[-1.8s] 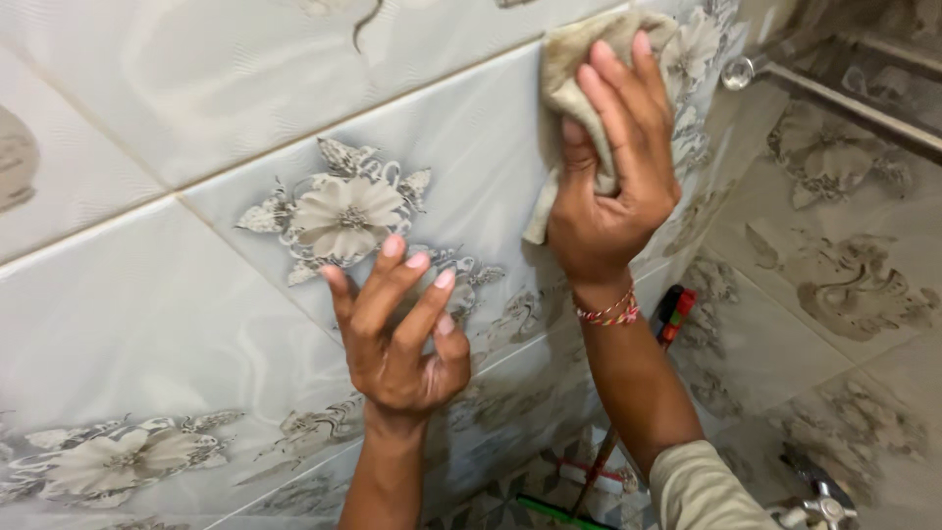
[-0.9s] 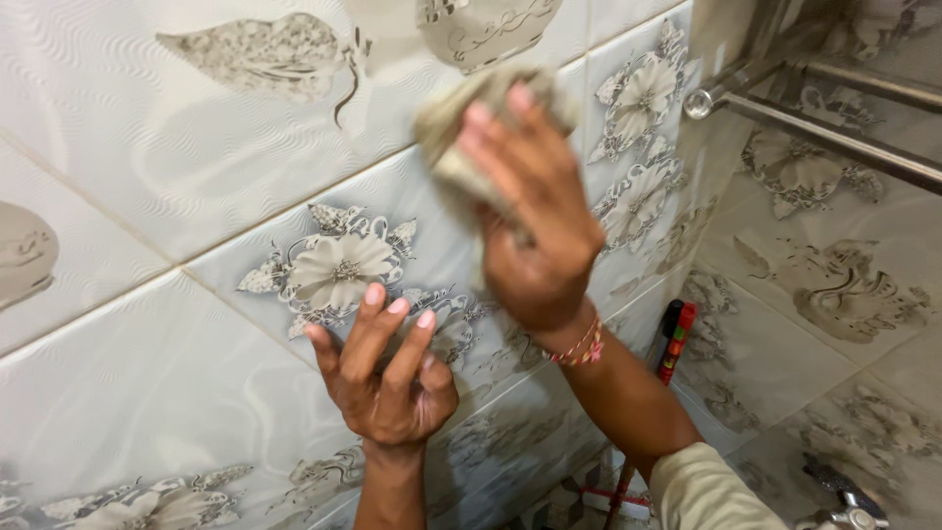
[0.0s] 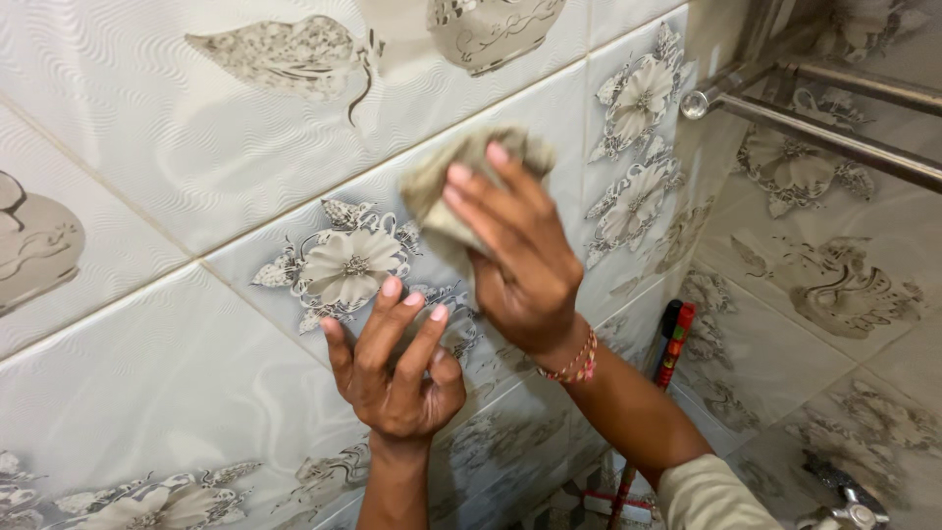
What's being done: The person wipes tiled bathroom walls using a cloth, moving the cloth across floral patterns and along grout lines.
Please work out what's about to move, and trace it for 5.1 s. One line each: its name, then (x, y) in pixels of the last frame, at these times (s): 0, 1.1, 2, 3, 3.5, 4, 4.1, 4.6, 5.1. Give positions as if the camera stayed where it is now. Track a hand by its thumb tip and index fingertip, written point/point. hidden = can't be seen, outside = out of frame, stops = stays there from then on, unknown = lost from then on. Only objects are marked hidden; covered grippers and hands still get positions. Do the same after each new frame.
beige cleaning cloth: (464, 180) (501, 216) (530, 173) (461, 153) (478, 225) (425, 274) (439, 293) (490, 233) (517, 277)
left hand: (431, 339)/(444, 310) (438, 347)/(452, 317) (469, 323)/(477, 300) (418, 394)/(428, 370) (421, 376)/(433, 354) (432, 391)/(440, 372) (432, 393)/(439, 376) (445, 382)/(450, 368) (453, 382)/(458, 368)
right hand: (452, 226)/(458, 194) (511, 240)/(493, 223) (513, 216)/(521, 183) (472, 193)/(448, 175) (467, 266)/(454, 257) (421, 318)/(413, 302) (441, 342)/(433, 326) (485, 270)/(475, 251) (503, 307)/(505, 292)

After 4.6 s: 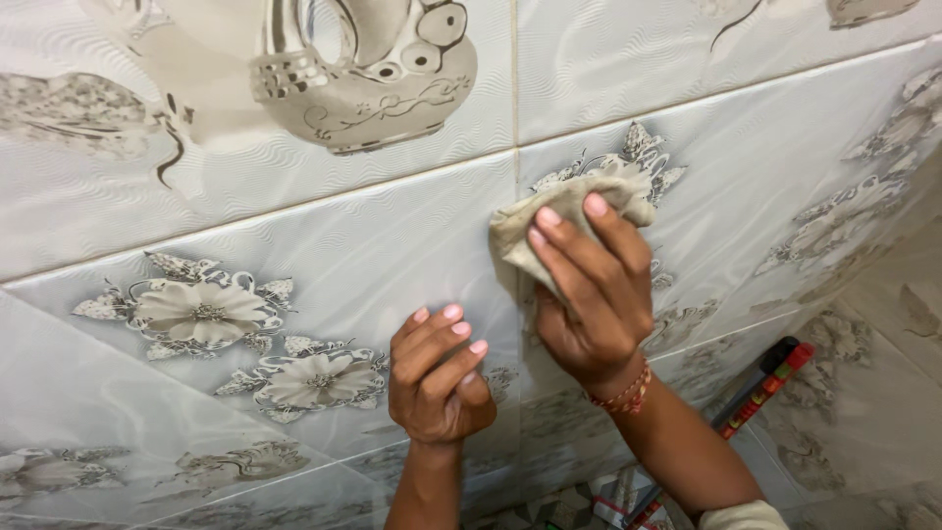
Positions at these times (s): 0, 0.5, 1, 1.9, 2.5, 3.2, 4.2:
beige cleaning cloth: (567, 218) (580, 273) (546, 277) (600, 277) (606, 267) (621, 272) (664, 280)
left hand: (465, 359)/(476, 346) (473, 362)/(483, 349) (489, 361)/(498, 348) (534, 357)/(548, 348) (543, 357)/(556, 347) (566, 353)/(591, 345) (544, 358)/(566, 354)
right hand: (547, 256)/(542, 233) (554, 299)/(561, 285) (531, 308)/(526, 293) (595, 306)/(579, 291) (602, 294)/(597, 273) (615, 301)/(607, 285) (670, 290)/(663, 272)

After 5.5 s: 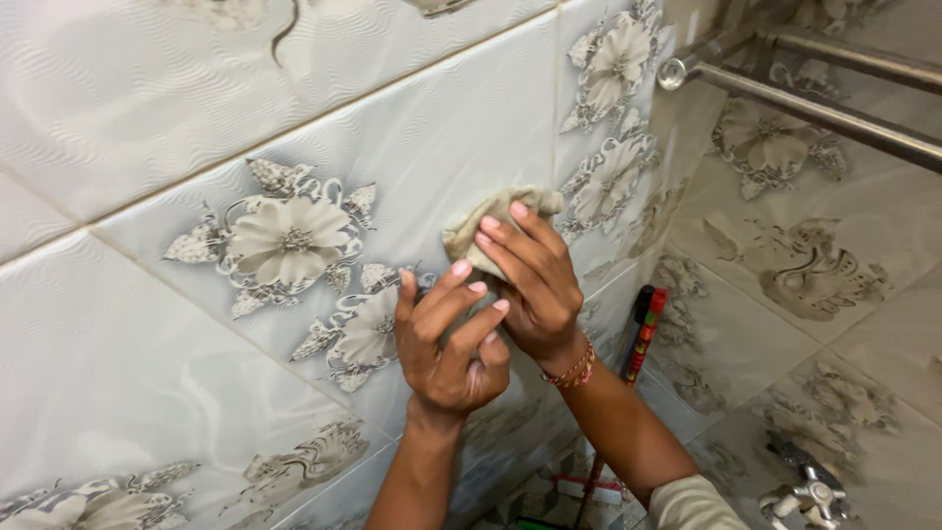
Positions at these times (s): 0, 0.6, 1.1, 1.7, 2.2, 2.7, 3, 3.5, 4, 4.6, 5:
beige cleaning cloth: (493, 221) (477, 221) (523, 158) (568, 147) (559, 161) (545, 143) (583, 114) (560, 143) (535, 127) (593, 99) (601, 128)
left hand: (482, 318)/(499, 303) (488, 313)/(502, 299) (498, 312)/(510, 301) (507, 301)/(520, 289) (552, 260)/(563, 243) (563, 246)/(576, 221) (568, 244)/(584, 220) (564, 247)/(576, 231) (560, 252)/(573, 240) (569, 249)/(585, 234) (568, 247)/(586, 232)
right hand: (492, 252)/(481, 231) (477, 263)/(471, 234) (540, 187)/(519, 161) (582, 168)/(566, 145) (549, 196)/(553, 171) (542, 192)/(538, 163) (589, 135)/(581, 106) (545, 181)/(547, 155) (526, 171)/(524, 142) (601, 129)/(594, 101) (614, 151)/(597, 129)

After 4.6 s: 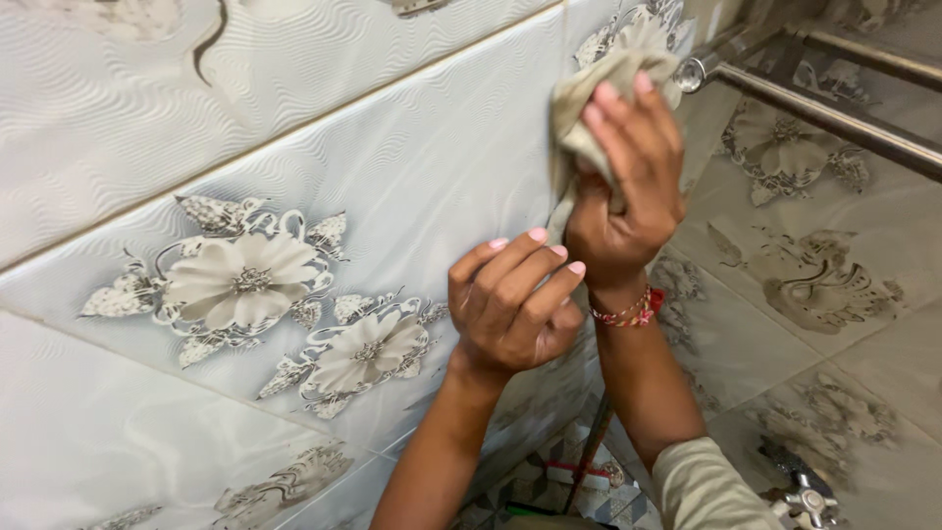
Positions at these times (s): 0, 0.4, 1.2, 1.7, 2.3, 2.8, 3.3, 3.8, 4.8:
beige cleaning cloth: (596, 110) (601, 142) (622, 97) (618, 163) (592, 198) (599, 154) (640, 145) (617, 175) (596, 171)
left hand: (558, 278)/(577, 265) (556, 276)/(577, 262) (565, 276)/(586, 265) (573, 274)/(591, 265) (576, 274)/(597, 265) (573, 275)/(596, 264) (584, 277)/(605, 271) (584, 278)/(605, 272) (579, 289)/(597, 280)
right hand: (601, 144)/(598, 113) (613, 168)/(597, 144) (602, 145)/(614, 108) (582, 207)/(582, 189) (567, 258)/(571, 227) (597, 189)/(591, 176) (627, 178)/(628, 162) (608, 198)/(606, 184) (584, 203)/(588, 187)

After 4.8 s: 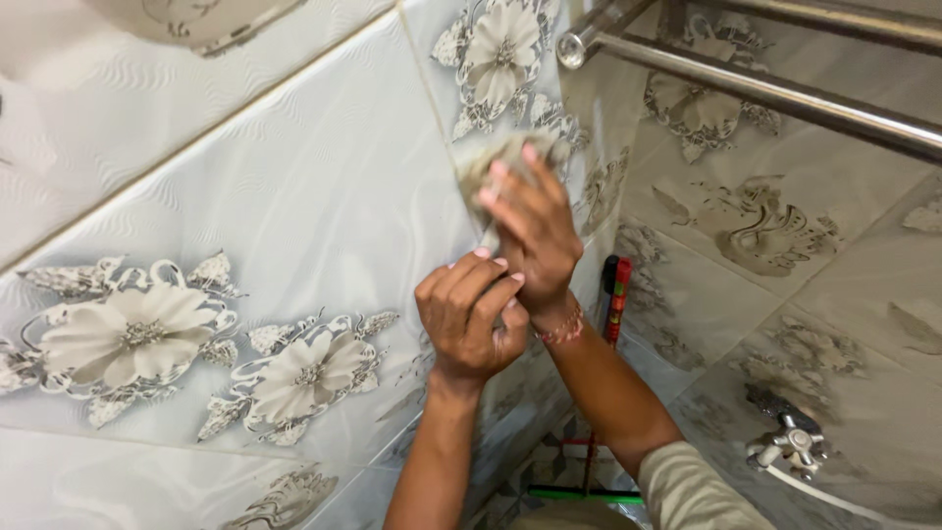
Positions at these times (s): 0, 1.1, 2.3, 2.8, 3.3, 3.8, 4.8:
beige cleaning cloth: (497, 172) (557, 177) (550, 231) (532, 229) (564, 181) (569, 163) (552, 235)
left hand: (506, 288)/(517, 277) (516, 291)/(531, 283) (516, 292)/(530, 288) (523, 290)/(535, 285) (525, 294)/(536, 288) (523, 304)/(535, 296) (534, 331)/(543, 323)
right hand: (495, 204)/(493, 188) (548, 202)/(549, 188) (549, 245)/(544, 231) (511, 260)/(522, 240) (557, 208)/(556, 188) (571, 186)/(570, 164) (544, 257)/(543, 247)

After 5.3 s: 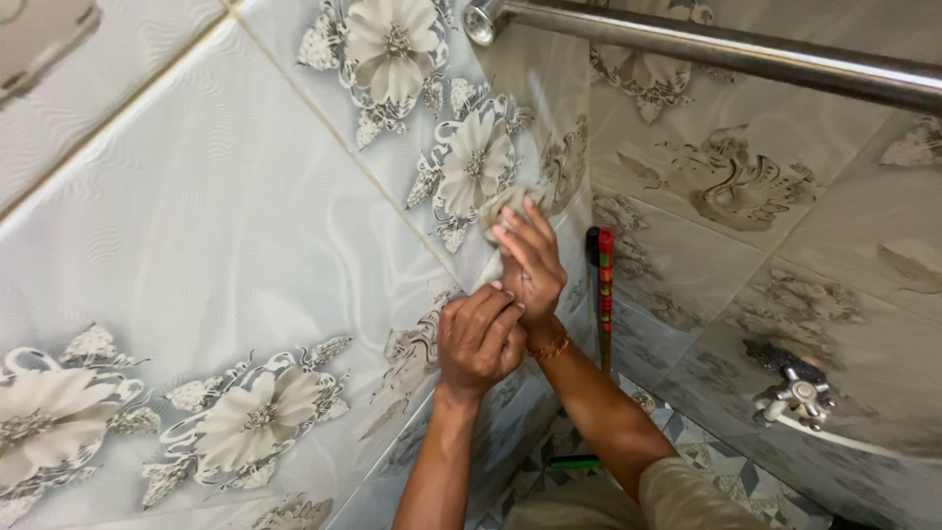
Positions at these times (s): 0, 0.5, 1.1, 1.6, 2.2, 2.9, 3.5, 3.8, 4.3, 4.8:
beige cleaning cloth: (508, 212) (534, 198) (536, 191) (541, 218) (545, 226) (551, 236) (533, 254) (543, 222) (524, 259) (485, 284)
left hand: (508, 313)/(516, 305) (517, 313)/(525, 306) (514, 311)/(523, 305) (515, 311)/(523, 303) (517, 308)/(524, 302) (521, 314)/(528, 308) (521, 319)/(529, 311) (507, 337)/(514, 330) (473, 367)/(481, 362) (442, 375)/(452, 369)
right hand: (508, 236)/(501, 223) (534, 219)/(530, 200) (540, 213)/(536, 193) (540, 229)/(536, 212) (541, 240)/(543, 221) (550, 244)/(554, 224) (528, 284)/(533, 262) (545, 238)/(548, 217) (525, 274)/(527, 250) (480, 308)/(480, 292)

